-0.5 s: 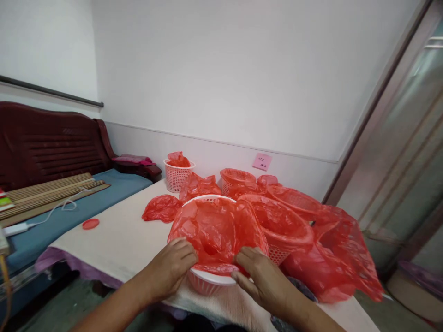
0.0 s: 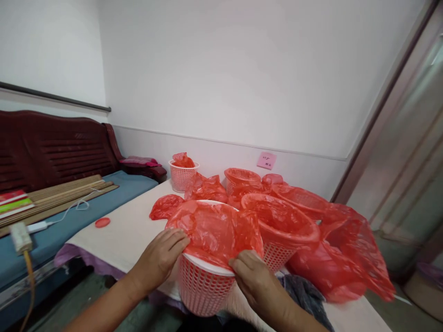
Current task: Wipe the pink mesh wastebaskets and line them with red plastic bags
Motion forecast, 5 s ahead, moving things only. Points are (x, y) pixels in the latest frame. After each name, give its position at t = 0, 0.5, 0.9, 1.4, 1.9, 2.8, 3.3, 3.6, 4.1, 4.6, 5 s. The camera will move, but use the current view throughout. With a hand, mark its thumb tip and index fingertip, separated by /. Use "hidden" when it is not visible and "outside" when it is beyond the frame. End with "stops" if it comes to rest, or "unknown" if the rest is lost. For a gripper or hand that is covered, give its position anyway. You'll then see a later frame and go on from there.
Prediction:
pale pink mesh wastebasket: (210, 267) (208, 267) (208, 263) (214, 256) (216, 257) (216, 252) stops
red plastic bag: (215, 233) (213, 240) (214, 242) (216, 248) (216, 254) (215, 253) (217, 251) (217, 253) (221, 243) (218, 246) (215, 247)
left hand: (177, 246)/(190, 240) (180, 276)/(192, 270) (180, 204)/(178, 208) (190, 213)/(188, 213) (199, 222)/(194, 219) (205, 222)/(200, 221) (180, 212)/(178, 214) (181, 218)/(174, 222) (185, 217)/(192, 217) (183, 213)/(185, 219) (174, 209)/(174, 218)
right hand: (234, 271)/(233, 276) (242, 275)/(233, 270) (244, 273)/(238, 260) (235, 210)/(235, 209) (235, 215)/(234, 217) (244, 209)/(238, 206) (247, 210)/(242, 207) (245, 213)/(239, 212) (216, 193)/(211, 193) (206, 212)/(207, 212) (211, 203)/(214, 203)

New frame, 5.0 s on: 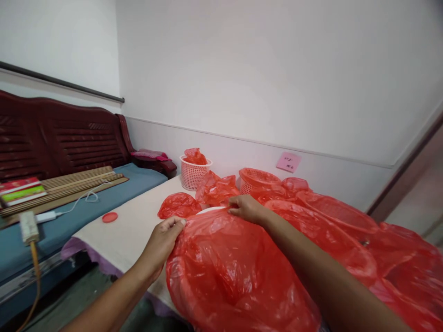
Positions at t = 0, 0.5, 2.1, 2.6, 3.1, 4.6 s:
pale pink mesh wastebasket: (239, 279) (236, 275) (242, 279) (230, 270) (210, 258) (212, 252)
red plastic bag: (239, 274) (236, 269) (241, 273) (229, 261) (208, 253) (214, 242)
left hand: (189, 219)/(187, 229) (195, 216)/(186, 228) (193, 239)/(189, 236) (186, 237)/(178, 228) (174, 240)/(164, 231) unknown
right hand: (231, 211)/(235, 212) (231, 203)/(233, 207) (244, 217)/(246, 217) unknown

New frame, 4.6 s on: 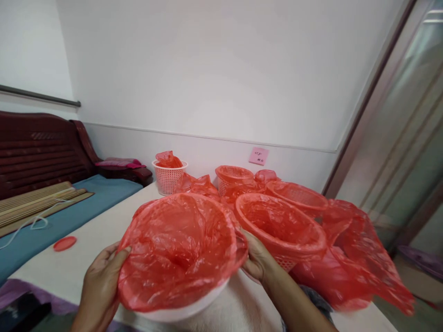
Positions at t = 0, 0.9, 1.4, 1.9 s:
red plastic bag: (180, 250) (184, 229) stops
right hand: (230, 228)/(230, 230) (236, 222)/(237, 233) (229, 242)/(232, 243) (227, 246)/(228, 245)

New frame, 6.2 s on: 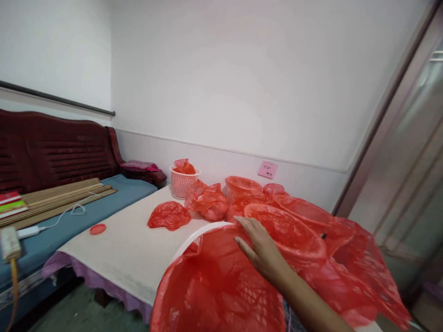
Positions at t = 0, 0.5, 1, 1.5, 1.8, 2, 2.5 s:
pale pink mesh wastebasket: (218, 286) (223, 285) (225, 289) (224, 293) (225, 290) (225, 288) (218, 289)
right hand: (240, 237)/(235, 218) (235, 230)/(233, 238) (236, 229)/(242, 242) (238, 230)/(247, 243) unknown

